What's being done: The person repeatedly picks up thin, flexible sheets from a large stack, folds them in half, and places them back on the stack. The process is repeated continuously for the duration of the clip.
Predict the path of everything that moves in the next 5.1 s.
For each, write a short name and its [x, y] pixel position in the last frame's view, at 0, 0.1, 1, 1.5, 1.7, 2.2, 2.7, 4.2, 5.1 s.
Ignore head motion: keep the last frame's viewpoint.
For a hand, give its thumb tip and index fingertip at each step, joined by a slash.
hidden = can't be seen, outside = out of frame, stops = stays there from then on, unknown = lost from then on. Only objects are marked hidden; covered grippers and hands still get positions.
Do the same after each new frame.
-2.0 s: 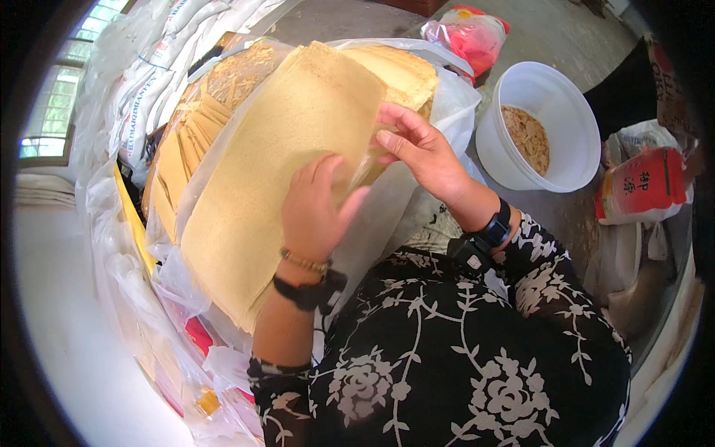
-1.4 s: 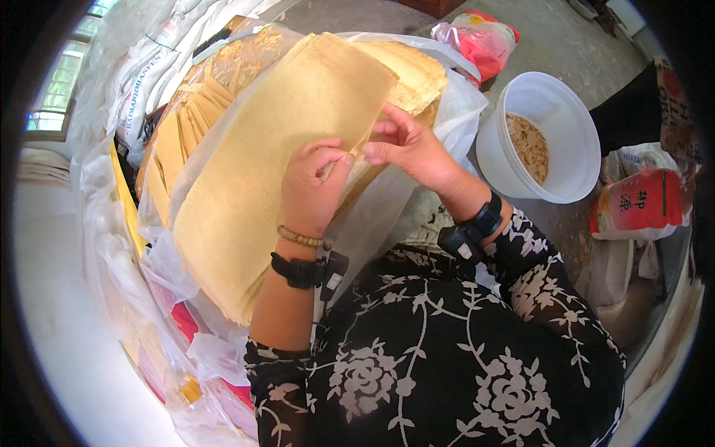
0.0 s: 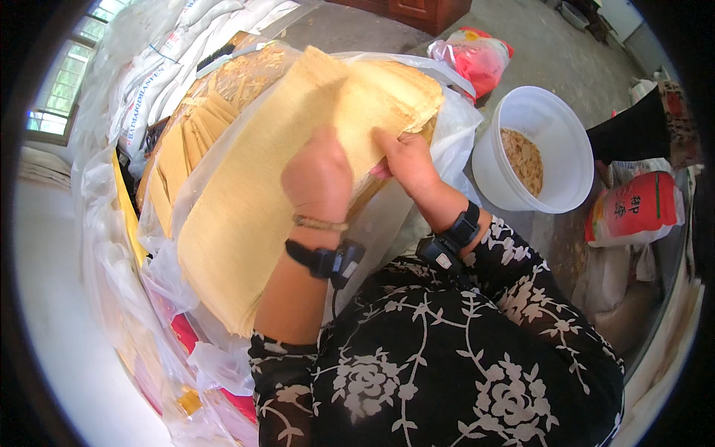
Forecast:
large thin yellow sheet: [259, 190] [251, 184] [251, 187] [254, 188] [253, 190] [247, 183] [216, 209] [178, 307] [243, 230]
left hand: [337, 134]/[330, 144] [314, 136]/[313, 144] [300, 163]/[292, 146] [299, 170]/[294, 145] [296, 179]/[289, 150] [210, 207]/[201, 198] [135, 221]/[141, 216] [55, 337]/[44, 333] [334, 281]/[327, 264]
right hand: [372, 132]/[369, 148] [374, 128]/[373, 141] [328, 130]/[324, 110] [311, 132]/[307, 121] [315, 135]/[311, 119] [305, 133]/[296, 110] [268, 188]/[254, 167] [284, 199]/[264, 173] [301, 152]/[304, 149]

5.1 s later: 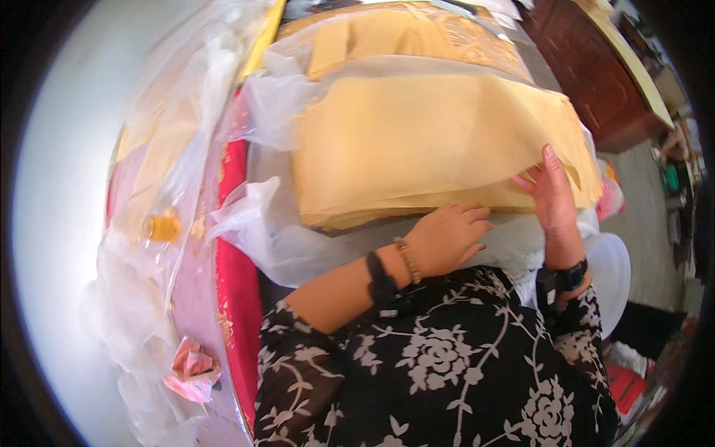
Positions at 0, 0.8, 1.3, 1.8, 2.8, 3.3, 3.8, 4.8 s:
large thin yellow sheet: [430, 140] [490, 116] [482, 149] [445, 143] [403, 144] stops
glass jar of amber liquid: [162, 228] [162, 228] [162, 228] [162, 228] [162, 228] [161, 240] [173, 322] [170, 332]
left hand: [480, 246]/[487, 229] [359, 131]/[355, 132] [315, 118]/[333, 120] [326, 157]/[314, 161] [166, 232]/[140, 248] [162, 230]/[142, 244] [169, 315]/[152, 326] [181, 174]/[161, 151]
right hand: [547, 148]/[530, 144] [659, 137]/[642, 112] [609, 169]/[599, 157] [598, 181]/[585, 166] [495, 147]/[492, 130] [496, 149]/[492, 130] [495, 148]/[490, 130] [499, 158]/[493, 138]

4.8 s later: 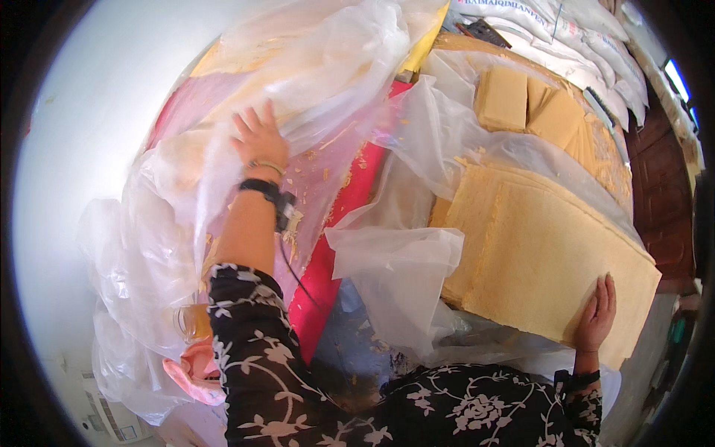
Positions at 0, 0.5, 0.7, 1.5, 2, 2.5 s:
translucent plastic cover: [296, 89] [274, 55] [274, 69] [281, 80] [280, 81] [287, 41]
bundle of folded yellow sheets: hidden [309, 89] [309, 89] [332, 79] [346, 82] [396, 88]
left hand: [277, 139]/[264, 100] [291, 96]/[289, 94] [300, 108]/[291, 99] [298, 95]/[293, 94] [306, 96]/[302, 85] [301, 98]/[301, 79]

